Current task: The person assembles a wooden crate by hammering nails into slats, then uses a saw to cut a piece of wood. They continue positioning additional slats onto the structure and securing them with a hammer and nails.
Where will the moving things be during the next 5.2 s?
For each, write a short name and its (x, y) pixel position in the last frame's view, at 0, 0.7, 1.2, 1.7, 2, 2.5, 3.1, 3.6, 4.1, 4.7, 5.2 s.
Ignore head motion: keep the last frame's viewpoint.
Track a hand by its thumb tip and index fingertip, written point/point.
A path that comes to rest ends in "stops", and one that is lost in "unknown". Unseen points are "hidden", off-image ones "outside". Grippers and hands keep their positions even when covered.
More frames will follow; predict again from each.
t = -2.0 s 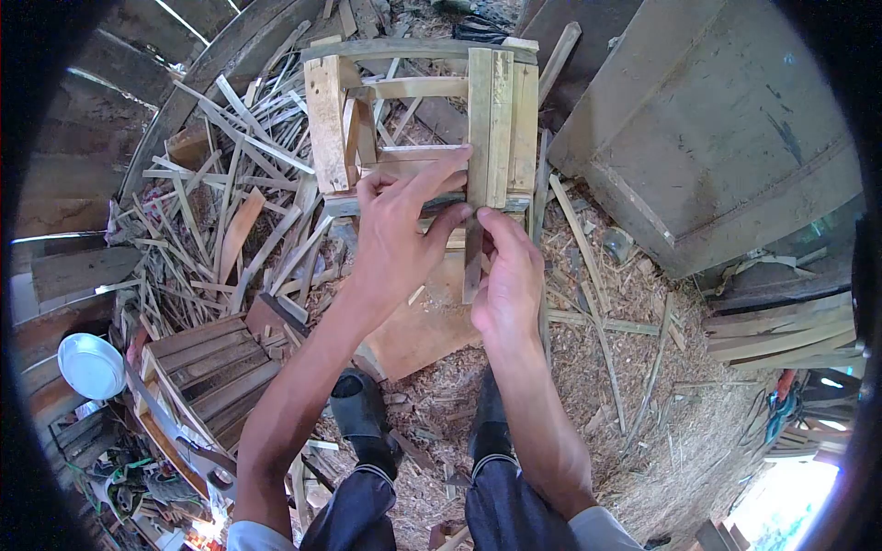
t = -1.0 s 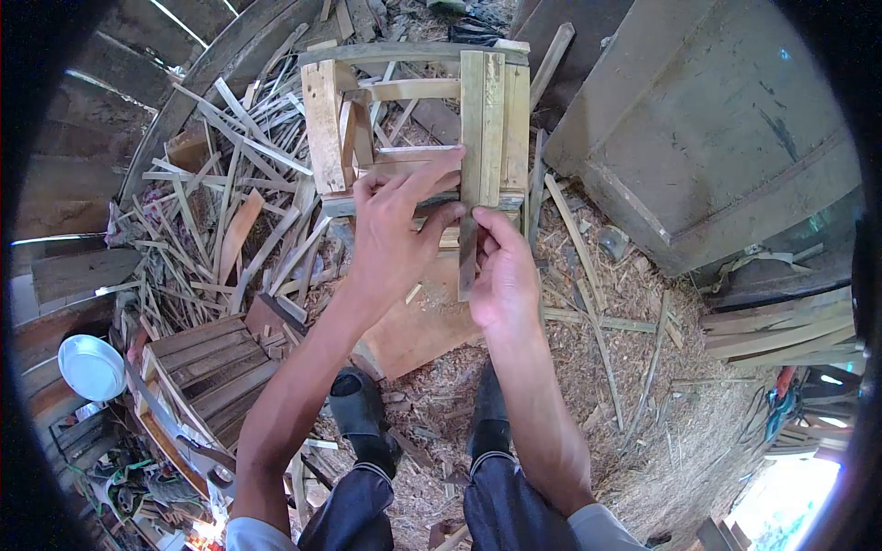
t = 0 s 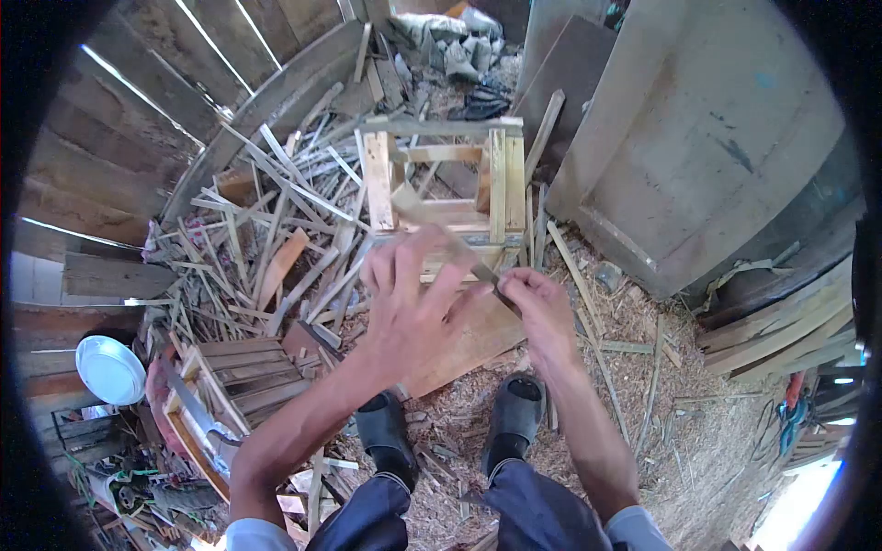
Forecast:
thin wooden slat: (462, 252) hidden hidden (169, 497) (196, 475) (185, 478) (253, 446) (254, 446) (255, 447) (252, 454) (256, 446)
hand saw with brown handle: (204, 420) (204, 420) (204, 420) (204, 420) (211, 426) (229, 421) (255, 457) (284, 460) (282, 479) (270, 468) (293, 502)

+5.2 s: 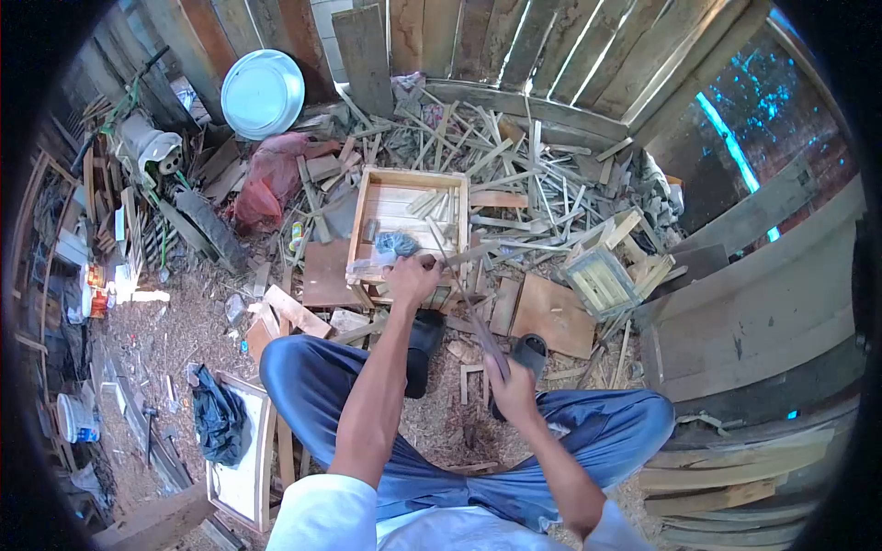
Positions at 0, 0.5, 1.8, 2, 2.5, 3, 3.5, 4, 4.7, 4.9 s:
hand saw with brown handle: (470, 306) (467, 311) (469, 281) (461, 278) (445, 251) (461, 281) (464, 296) (451, 272) (461, 297) (447, 265)
left hand: (441, 263)/(434, 262) (440, 261)/(433, 259) (423, 235)/(397, 215) stops
right hand: (489, 354)/(492, 360) (489, 360)/(493, 367) (483, 328)/(487, 340) (477, 322)/(481, 331) (469, 311)/(473, 317) (487, 346)/(490, 354) (491, 367)/(494, 366) (472, 330)/(477, 332) (489, 372)/(495, 375) (473, 327)/(478, 332)

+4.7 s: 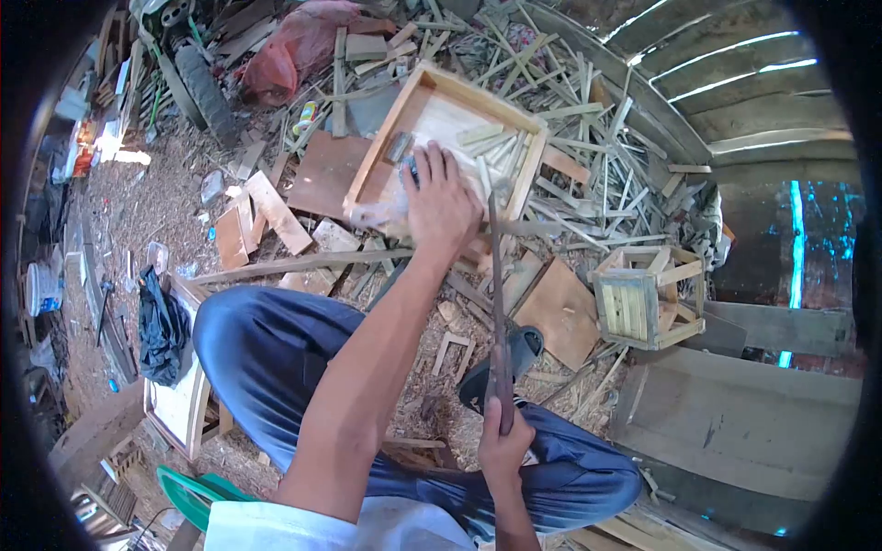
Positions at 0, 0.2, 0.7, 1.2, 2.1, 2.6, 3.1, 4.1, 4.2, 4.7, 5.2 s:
hand saw with brown handle: (498, 310) (497, 254) (497, 286) (497, 282) (499, 260) (501, 314) (497, 240) (497, 252) (496, 249) (498, 301) (499, 249)
right hand: (487, 396)/(490, 395) (490, 336)/(493, 339) (493, 370)/(494, 368) (489, 360)/(492, 362) (493, 345)/(493, 348) (495, 393)/(494, 390) (495, 318)/(494, 324) (490, 325)/(487, 333) (491, 321)/(491, 327) (497, 371)/(495, 367) (494, 305)/(492, 310)

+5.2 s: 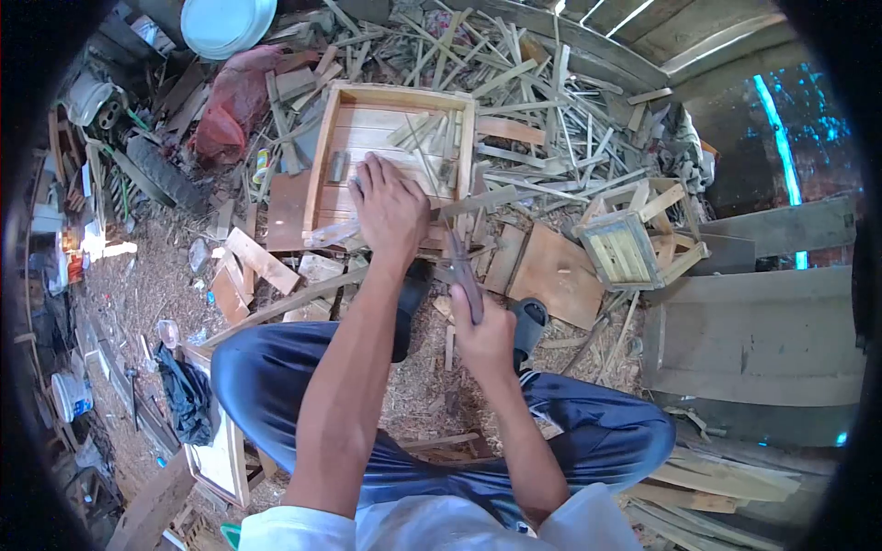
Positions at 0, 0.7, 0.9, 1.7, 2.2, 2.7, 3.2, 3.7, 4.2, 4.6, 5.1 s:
thin wooden slat: (452, 209) (451, 205) (453, 207) (454, 205) (451, 200) (452, 208) (460, 205) (469, 201) (452, 214) (462, 217) (463, 217)
hand saw with brown handle: (449, 234) (475, 297) (476, 292) (457, 234) (465, 233) (470, 284) (457, 237) (462, 227) (481, 260) (482, 263) (475, 250)
right hand: (459, 290)/(463, 295) (490, 367)/(494, 376) (497, 378)/(506, 388) (475, 289)/(476, 305) (491, 305)/(483, 310) (488, 349)/(488, 351) (480, 300)/(480, 308) (489, 293)/(477, 310) (504, 328)/(499, 328) (501, 332)/(499, 328) (478, 313)/(481, 317)

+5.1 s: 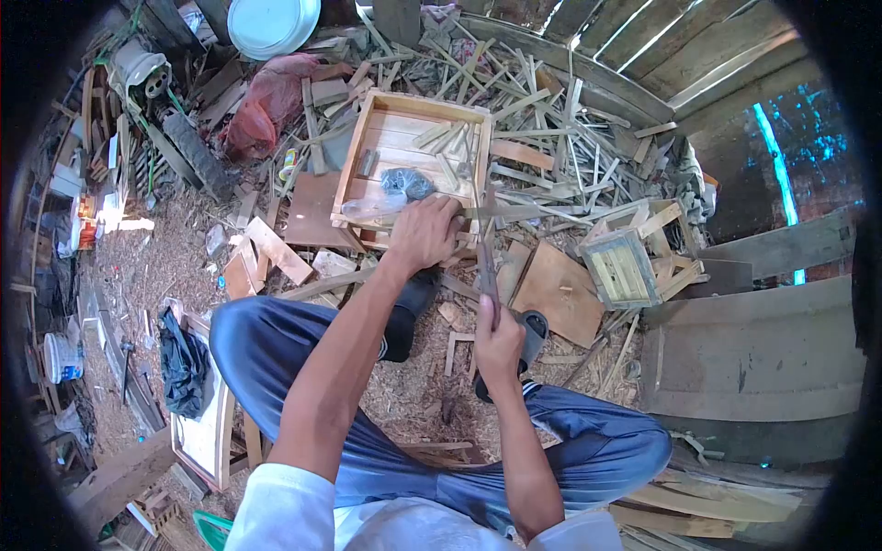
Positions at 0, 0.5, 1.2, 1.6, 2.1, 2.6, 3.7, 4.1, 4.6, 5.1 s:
thin wooden slat: (475, 214) (478, 201) (472, 202) (471, 204) (476, 199) (474, 203) (472, 207) (469, 202) (471, 199) (473, 194)
hand saw with brown handle: (484, 241) (483, 263) (497, 280) (494, 277) (482, 231) (491, 269) (485, 230) (492, 264) (492, 221) (492, 219)
left hand: (460, 217)/(454, 210) (456, 209)/(450, 201) (459, 207)/(452, 202) (457, 205)/(450, 195) (460, 208)/(453, 200) (458, 204)/(450, 196) (458, 211)/(452, 202) (463, 203)/(455, 199) (458, 202)/(451, 198) (464, 197)/(458, 192)
right hand: (483, 298)/(486, 307) (489, 326)/(485, 333) (515, 346)/(512, 355) (507, 342)/(504, 345) (489, 283)/(492, 287) (500, 318)/(497, 326) (490, 294)/(492, 298) (497, 338)/(497, 348) (505, 275)/(504, 288) (504, 287)/(501, 297)

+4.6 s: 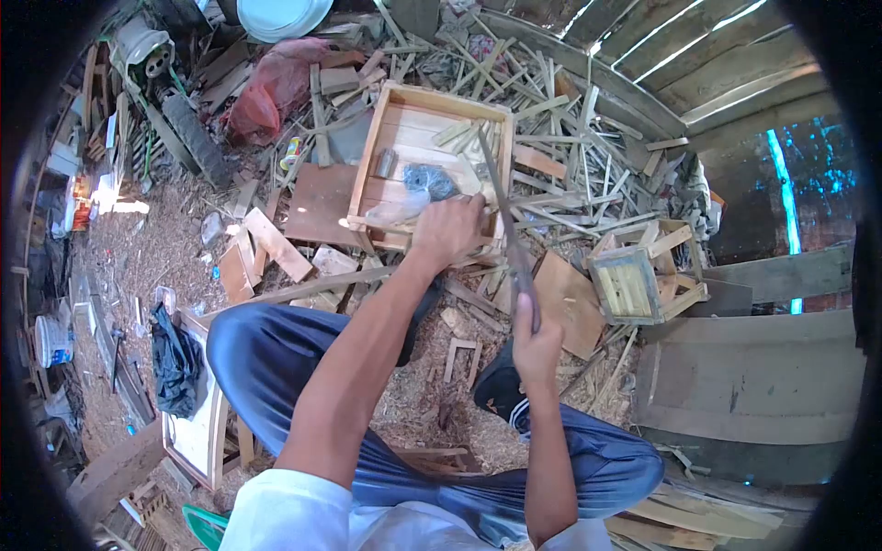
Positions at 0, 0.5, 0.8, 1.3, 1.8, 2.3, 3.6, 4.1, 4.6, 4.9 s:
thin wooden slat: (489, 209) (492, 205) (500, 203) (507, 210) (522, 208) (519, 209) (510, 213) (521, 212) (552, 270) (589, 340)
hand saw with brown handle: (511, 237) (509, 232) (517, 234) (504, 241) (506, 240) (504, 241) (504, 267) (588, 289) (581, 300) (586, 386)
left hand: (475, 212)/(468, 207) (482, 208)/(476, 201) (484, 207)/(480, 197) (471, 210)/(470, 209) (476, 210)/(474, 211) (488, 207)/(477, 206) (483, 219)/(473, 213) (496, 213)/(482, 202) (522, 257)/(520, 228) (591, 346)/(609, 309)
right hand: (522, 295)/(518, 307) (517, 304)/(512, 313) (527, 307)/(519, 314) (511, 305)/(511, 311) (513, 302)/(512, 310) (506, 300)/(508, 296) (507, 327)/(507, 336) (572, 334)/(562, 343) (582, 322)/(582, 316) (607, 354)/(590, 335)

